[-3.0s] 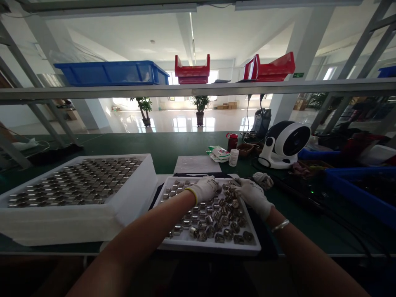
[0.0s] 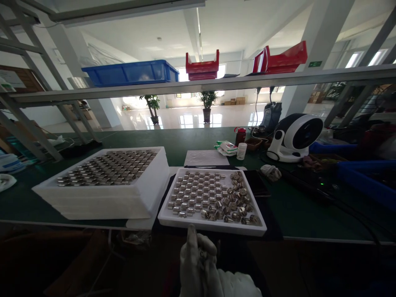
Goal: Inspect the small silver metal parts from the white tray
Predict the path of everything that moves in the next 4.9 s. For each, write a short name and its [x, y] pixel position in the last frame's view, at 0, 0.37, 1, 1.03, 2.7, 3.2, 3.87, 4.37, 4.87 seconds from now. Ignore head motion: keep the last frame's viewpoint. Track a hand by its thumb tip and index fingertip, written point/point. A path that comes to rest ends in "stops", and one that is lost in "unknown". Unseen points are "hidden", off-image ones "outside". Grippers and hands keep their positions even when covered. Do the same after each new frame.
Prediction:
small silver metal part: [204, 252] [223, 213] [221, 168] [219, 167] hidden hidden hidden hidden hidden
small silver metal part: hidden hidden [233, 177] [232, 177] [218, 246] [213, 246] [225, 223] [226, 176] [221, 171]
small silver metal part: hidden hidden hidden hidden hidden hidden hidden [247, 179] [251, 197]
left hand: [204, 236]/[210, 250] [221, 199]/[228, 195] [223, 177]/[223, 171] [223, 175]/[222, 168] [208, 222]/[220, 215] [202, 217]/[226, 241] [222, 209]/[231, 206] [228, 184]/[229, 179] [226, 170]/[229, 164]

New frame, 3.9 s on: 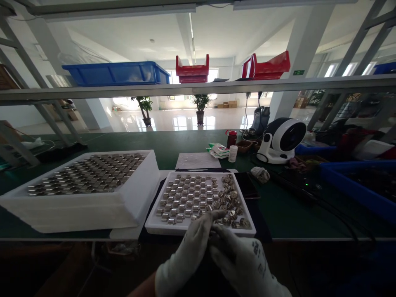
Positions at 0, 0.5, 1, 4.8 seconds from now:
small silver metal part: [214, 229] [217, 179] [211, 174] hidden
small silver metal part: hidden [238, 182] [241, 200] [222, 240]
left hand: [211, 214]/[221, 210] [219, 186]/[220, 182] [215, 173]/[219, 167] [210, 211]/[216, 205]
right hand: [215, 243]/[207, 225] [234, 179]/[235, 178] [240, 201]/[236, 198] [226, 244]/[218, 238]

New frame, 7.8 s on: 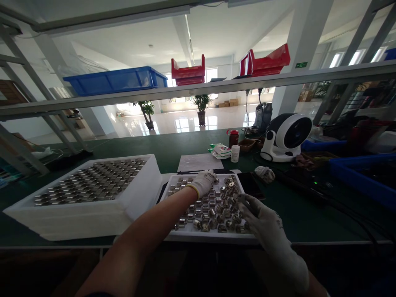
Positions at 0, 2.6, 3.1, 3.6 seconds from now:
small silver metal part: [241, 199] [204, 263] [197, 271] [193, 256]
left hand: [219, 184]/[216, 179] [189, 249]/[206, 232] [187, 238]/[215, 262] [187, 242]/[200, 239]
right hand: [238, 203]/[237, 195] [207, 282]/[198, 253] unknown

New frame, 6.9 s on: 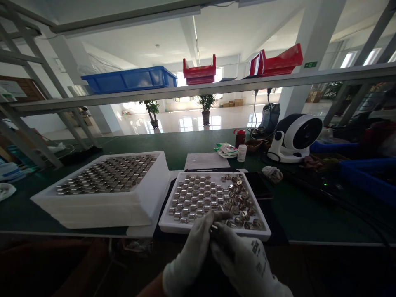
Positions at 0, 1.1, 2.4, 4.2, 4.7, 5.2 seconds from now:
small silver metal part: [214, 229] [211, 173] hidden hidden hidden hidden
small silver metal part: hidden [247, 200] [236, 219] [217, 258] [208, 263] [212, 247]
right hand: [216, 239]/[209, 224] [247, 202]/[243, 197] [235, 235]/[233, 213] [219, 277]/[204, 253] unknown

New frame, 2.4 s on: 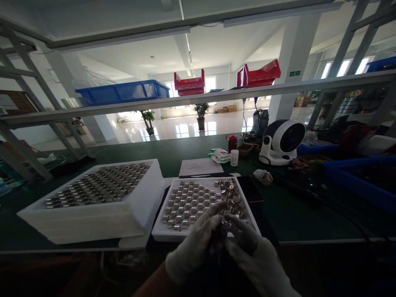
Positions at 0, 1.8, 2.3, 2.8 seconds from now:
small silver metal part: [226, 223] [207, 262] [199, 268] [203, 253]
left hand: [214, 218]/[225, 205] [192, 241]/[224, 250] [188, 236]/[214, 261] [198, 243]/[205, 233]
right hand: [225, 238]/[224, 217] [209, 282]/[195, 259] unknown

